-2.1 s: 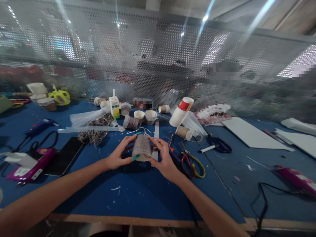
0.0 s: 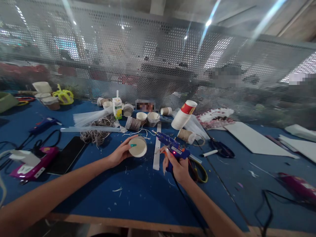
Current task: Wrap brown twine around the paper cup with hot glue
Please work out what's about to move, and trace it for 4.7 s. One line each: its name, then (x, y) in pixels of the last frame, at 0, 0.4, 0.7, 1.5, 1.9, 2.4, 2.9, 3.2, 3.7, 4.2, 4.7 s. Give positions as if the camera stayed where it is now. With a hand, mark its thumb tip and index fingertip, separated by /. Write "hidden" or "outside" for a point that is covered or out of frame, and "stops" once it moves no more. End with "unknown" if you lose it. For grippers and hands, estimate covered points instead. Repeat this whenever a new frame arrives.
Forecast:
twine-wrapped paper cup: (137, 146) (140, 149) (146, 151) (153, 147) (150, 151) (142, 152) (137, 142) (138, 144) (137, 142) stops
blue hot glue gun with orange trigger: (173, 147) (167, 149) (169, 148) (177, 144) (173, 147) (170, 149) (173, 150) (172, 153) (174, 153) (174, 150) (172, 153)
left hand: (133, 144)/(136, 136) (139, 162)/(138, 134) (140, 170)/(141, 138) (133, 143)/(130, 145) (133, 145)/(131, 132) (138, 153)/(139, 140) (134, 148)/(132, 134) (135, 149)/(134, 135) (134, 148)/(133, 134) (133, 147)/(129, 135) (133, 148)/(129, 134)
right hand: (165, 150)/(165, 162) (155, 155)/(155, 150) (155, 153)/(156, 148) (163, 147)/(165, 147) (159, 148)/(161, 148) (156, 153)/(154, 147) (163, 153)/(162, 166) (160, 153)/(158, 163) (162, 154)/(156, 156) (162, 154)/(168, 161) (163, 155)/(166, 158)

